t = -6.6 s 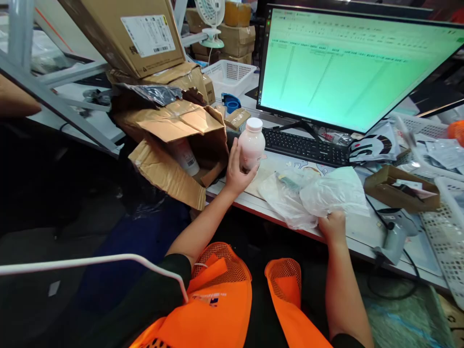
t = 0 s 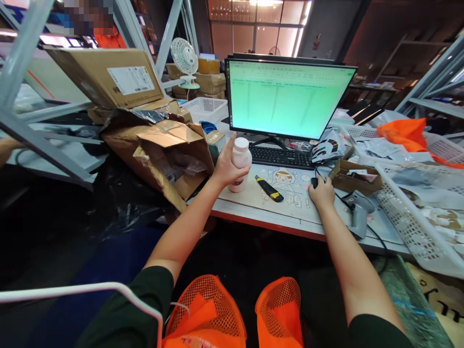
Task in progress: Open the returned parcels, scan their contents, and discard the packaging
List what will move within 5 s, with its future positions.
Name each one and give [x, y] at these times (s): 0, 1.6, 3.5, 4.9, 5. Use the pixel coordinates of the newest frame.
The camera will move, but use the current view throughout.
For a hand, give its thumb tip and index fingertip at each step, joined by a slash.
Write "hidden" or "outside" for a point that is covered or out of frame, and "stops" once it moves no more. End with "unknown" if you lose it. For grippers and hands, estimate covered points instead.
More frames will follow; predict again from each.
gray handheld barcode scanner: [360, 212] [370, 218] stops
left hand: [248, 166]/[235, 133] [245, 148]/[244, 149] [250, 155]/[247, 152] stops
right hand: [311, 185]/[318, 176] [360, 220]/[372, 227] [325, 189]/[326, 187] [285, 164]/[289, 161] [286, 164]/[290, 161]

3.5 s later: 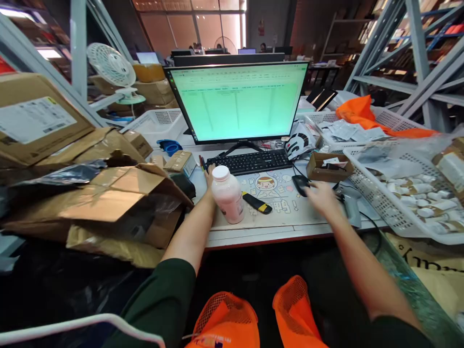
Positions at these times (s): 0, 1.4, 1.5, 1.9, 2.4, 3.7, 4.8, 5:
right hand: [308, 188]/[308, 185] [265, 169]/[267, 165] [265, 169]/[268, 164] [265, 168]/[271, 160] [265, 169]/[268, 164] [264, 170]/[266, 166] [297, 185]/[298, 176] [297, 185]/[299, 176]

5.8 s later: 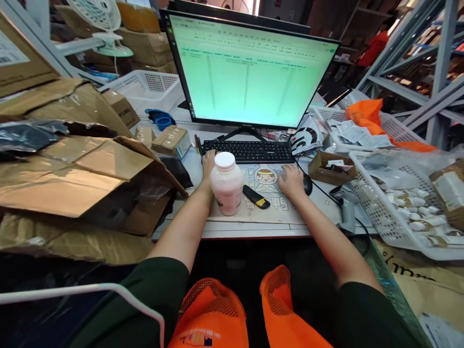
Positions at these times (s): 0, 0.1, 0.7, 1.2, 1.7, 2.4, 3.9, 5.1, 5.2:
right hand: [282, 174]/[282, 166] [278, 167]/[278, 161] [277, 160]/[280, 157] [276, 154]/[280, 152] [277, 155]/[281, 152] [277, 155]/[282, 151] stops

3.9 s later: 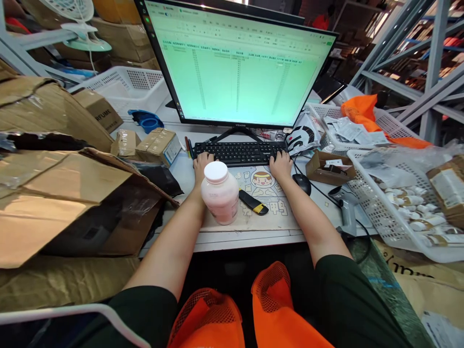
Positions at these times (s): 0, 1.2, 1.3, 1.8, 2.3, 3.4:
right hand: [273, 157]/[277, 152] [269, 153]/[274, 147] [270, 155]/[276, 150] [271, 161]/[276, 154] [272, 161]/[275, 154] [270, 163]/[268, 160]

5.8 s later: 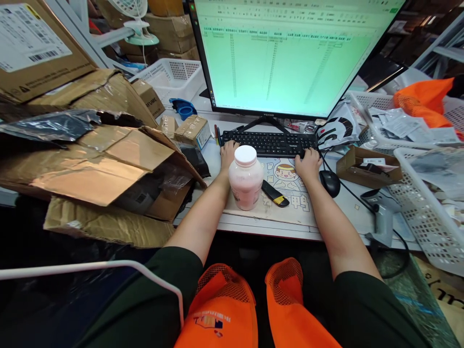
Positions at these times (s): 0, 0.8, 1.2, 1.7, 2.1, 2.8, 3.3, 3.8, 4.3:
right hand: [298, 157]/[303, 150] [298, 150]/[302, 146] [306, 150]/[306, 140] [308, 156]/[307, 151] [322, 181]/[324, 171] [323, 181]/[325, 171] [320, 182]/[323, 173] [320, 182]/[322, 172] [323, 182]/[327, 171]

